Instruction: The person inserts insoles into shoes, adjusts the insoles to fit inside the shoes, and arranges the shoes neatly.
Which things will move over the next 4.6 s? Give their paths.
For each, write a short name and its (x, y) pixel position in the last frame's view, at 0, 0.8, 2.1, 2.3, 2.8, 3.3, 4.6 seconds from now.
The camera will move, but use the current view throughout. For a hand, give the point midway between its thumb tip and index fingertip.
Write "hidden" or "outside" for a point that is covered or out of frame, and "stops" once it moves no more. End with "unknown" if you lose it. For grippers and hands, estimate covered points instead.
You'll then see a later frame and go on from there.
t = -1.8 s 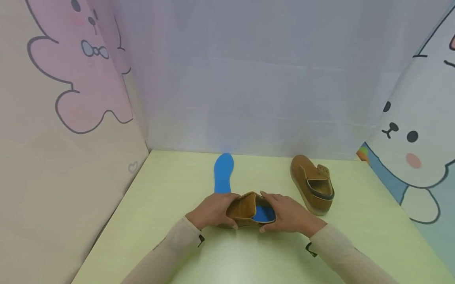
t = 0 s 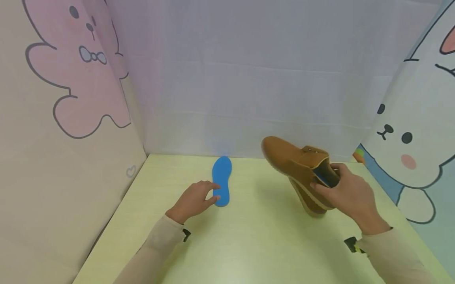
brown leather shoe: (302, 168) (347, 164) (349, 183) stops
brown leather shoe: (311, 203) (311, 203) (311, 203) (311, 203) (311, 203) (312, 180) (287, 176)
right hand: (319, 177) (364, 171) (360, 192) (359, 193) (349, 167) (319, 179) (296, 178)

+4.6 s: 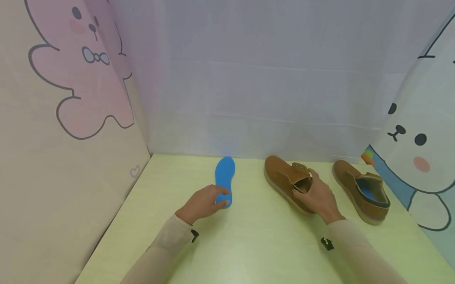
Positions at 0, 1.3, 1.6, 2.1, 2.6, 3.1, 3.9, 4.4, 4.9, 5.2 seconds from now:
brown leather shoe: (290, 182) (269, 186) (270, 186) (269, 187) (269, 188) (269, 187) (269, 188) (266, 188) (270, 186) (270, 186)
left hand: (228, 199) (258, 194) (266, 188) (262, 192) (261, 202) (264, 208) (259, 199) (231, 185) (209, 177) (210, 179)
right hand: (301, 180) (279, 173) (278, 173) (282, 173) (284, 171) (283, 174) (283, 169) (276, 165) (225, 179) (225, 179)

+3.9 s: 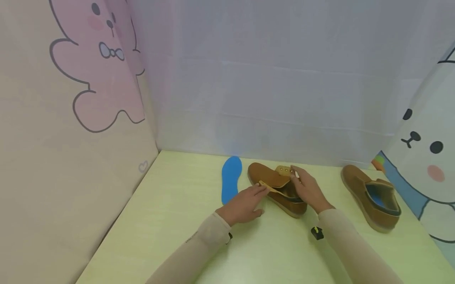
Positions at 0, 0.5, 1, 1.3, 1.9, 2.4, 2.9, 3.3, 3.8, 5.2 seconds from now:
blue insole: (230, 181) (230, 181) (229, 180) (230, 178) (230, 173) (228, 173) (231, 169) (243, 158) (302, 159) (323, 189)
left hand: (265, 200) (238, 184) (217, 175) (217, 177) (217, 178) (215, 178) (216, 178) (218, 180) (217, 179) (223, 180)
right hand: (291, 170) (284, 166) (232, 178) (232, 178) (230, 183) (230, 183) (235, 179) (250, 167) (310, 168) (329, 196)

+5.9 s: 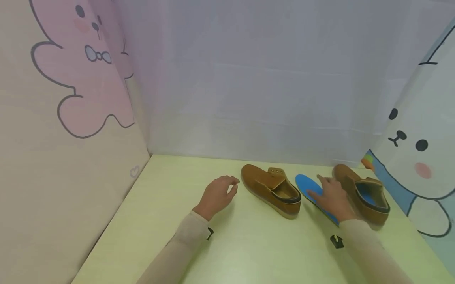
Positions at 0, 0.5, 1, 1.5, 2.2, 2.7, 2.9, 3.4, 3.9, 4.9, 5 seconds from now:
blue insole: (313, 192) (328, 200) stops
left hand: (237, 185) (265, 186) (259, 197) (261, 199) (271, 189) (256, 177) (251, 173) (245, 176) (251, 170) (263, 182) (263, 183)
right hand: (308, 181) (280, 173) (282, 180) (283, 185) (280, 185) (281, 182) stops

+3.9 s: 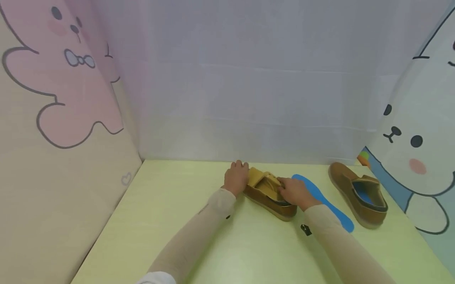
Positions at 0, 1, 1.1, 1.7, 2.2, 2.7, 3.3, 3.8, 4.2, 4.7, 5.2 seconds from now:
blue insole: (325, 201) (325, 201) (325, 201) (325, 201) (325, 201) (325, 201) (325, 201) (325, 201) (308, 187) (314, 195) (314, 192)
left hand: (246, 173) (258, 184) (259, 185) (262, 185) (258, 191) stops
right hand: (277, 182) (277, 182) (278, 182) (278, 182) (277, 182) (277, 182) (278, 183) (280, 180) (301, 182) (316, 203) (317, 198)

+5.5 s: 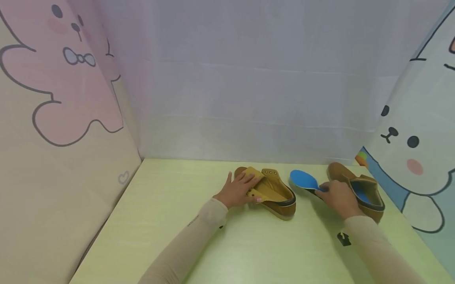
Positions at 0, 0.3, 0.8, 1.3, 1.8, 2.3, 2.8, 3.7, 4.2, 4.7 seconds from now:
blue insole: (313, 185) (313, 177) (292, 185) (280, 186) (271, 186) (264, 184) (261, 183) (289, 190) (261, 184) (260, 184)
right hand: (317, 191) (317, 183) (300, 193) (288, 191) (278, 192) (269, 187) (263, 186) (258, 187) stops

